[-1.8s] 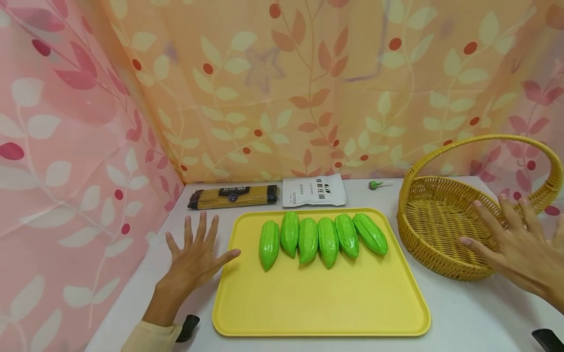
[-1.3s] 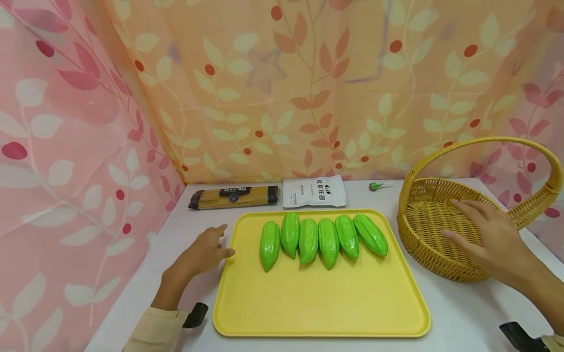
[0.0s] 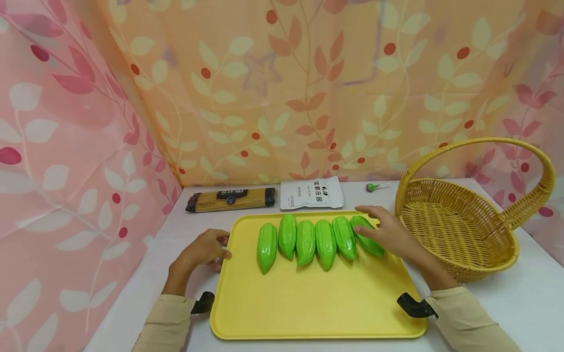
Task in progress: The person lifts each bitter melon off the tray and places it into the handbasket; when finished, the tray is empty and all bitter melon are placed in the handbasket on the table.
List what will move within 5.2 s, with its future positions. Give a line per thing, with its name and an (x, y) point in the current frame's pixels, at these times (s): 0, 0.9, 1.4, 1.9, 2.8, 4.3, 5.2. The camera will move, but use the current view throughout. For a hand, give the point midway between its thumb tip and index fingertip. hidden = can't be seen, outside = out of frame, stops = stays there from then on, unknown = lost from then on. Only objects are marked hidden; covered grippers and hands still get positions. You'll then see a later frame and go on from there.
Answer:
green bitter melon: (368, 236) (366, 237) (376, 238) (409, 236) (432, 203) (415, 217) (418, 218)
right hand: (355, 218) (362, 226) (372, 227) (404, 221) (434, 190) (416, 207) (427, 198)

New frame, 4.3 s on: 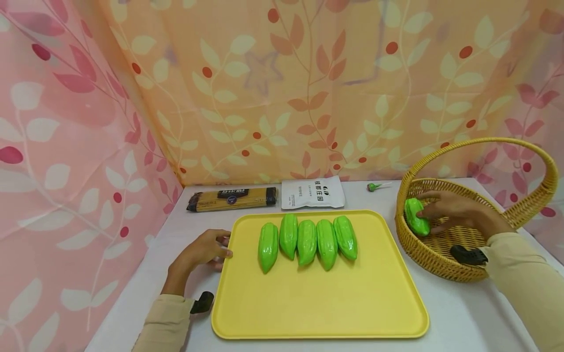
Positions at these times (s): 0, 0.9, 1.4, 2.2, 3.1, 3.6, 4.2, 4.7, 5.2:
green bitter melon: (345, 238) (345, 238) (345, 238) (345, 238) (347, 240) (357, 241) (401, 239) (443, 226) (450, 208)
right hand: (418, 207) (428, 198) (402, 216) (349, 225) (342, 227) (352, 226) (396, 220) (440, 208) (451, 193)

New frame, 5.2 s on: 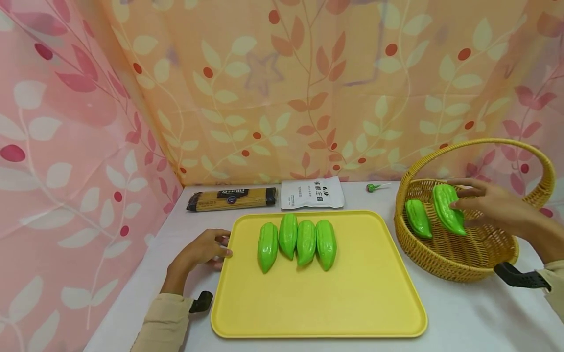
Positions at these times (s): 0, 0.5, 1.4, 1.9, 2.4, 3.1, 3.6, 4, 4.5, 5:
green bitter melon: (449, 208) (441, 210) (437, 218) stops
green bitter melon: (326, 243) (326, 243) (326, 243) (326, 243) (326, 243) (326, 243) (326, 243) (326, 243) (325, 245) (332, 254)
right hand: (449, 193) (440, 196) (442, 205) (449, 201) (444, 197) (369, 220) (341, 229) (329, 237) (325, 240) (327, 243)

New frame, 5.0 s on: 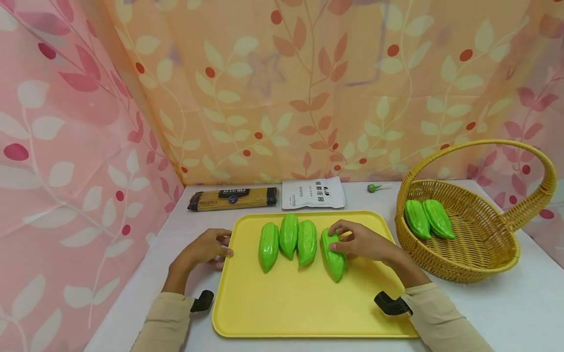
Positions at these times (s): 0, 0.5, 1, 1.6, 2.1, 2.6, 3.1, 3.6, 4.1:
green bitter melon: (333, 254) (336, 254) (354, 242) (405, 225) (451, 214) (465, 210) (464, 213) (461, 220) (460, 223)
right hand: (327, 242) (331, 236) (348, 226) (403, 208) (452, 195) (468, 193) (467, 199) stops

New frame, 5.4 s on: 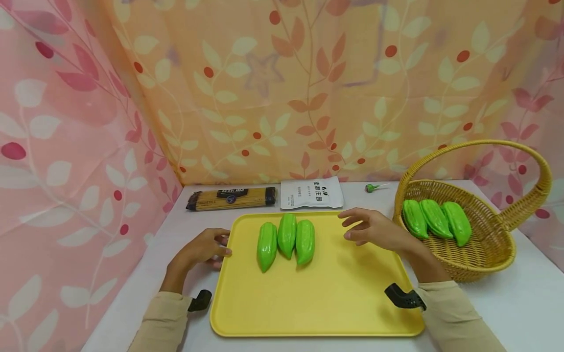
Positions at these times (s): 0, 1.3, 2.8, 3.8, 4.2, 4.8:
green bitter melon: (305, 242) (304, 245) (373, 236) (440, 225) (435, 230) (425, 239)
right hand: (341, 227) (306, 243) (365, 221) (439, 210) (434, 218) (430, 216)

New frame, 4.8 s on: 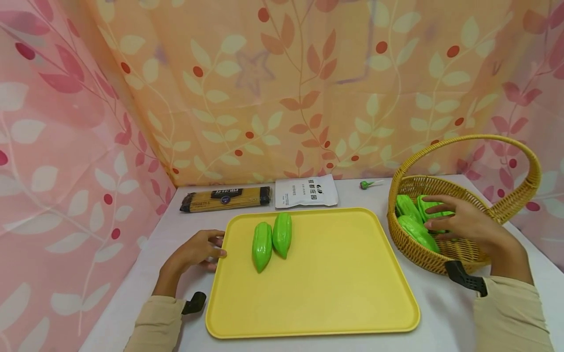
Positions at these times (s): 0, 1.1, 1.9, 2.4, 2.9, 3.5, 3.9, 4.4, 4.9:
green bitter melon: (282, 235) (282, 235) (282, 235) (282, 235) (283, 237) (296, 244) (313, 244) (344, 239) (376, 230)
right hand: (424, 212) (361, 214) (309, 236) (287, 229) (280, 231) (290, 232) (307, 229) (336, 225) (371, 214)

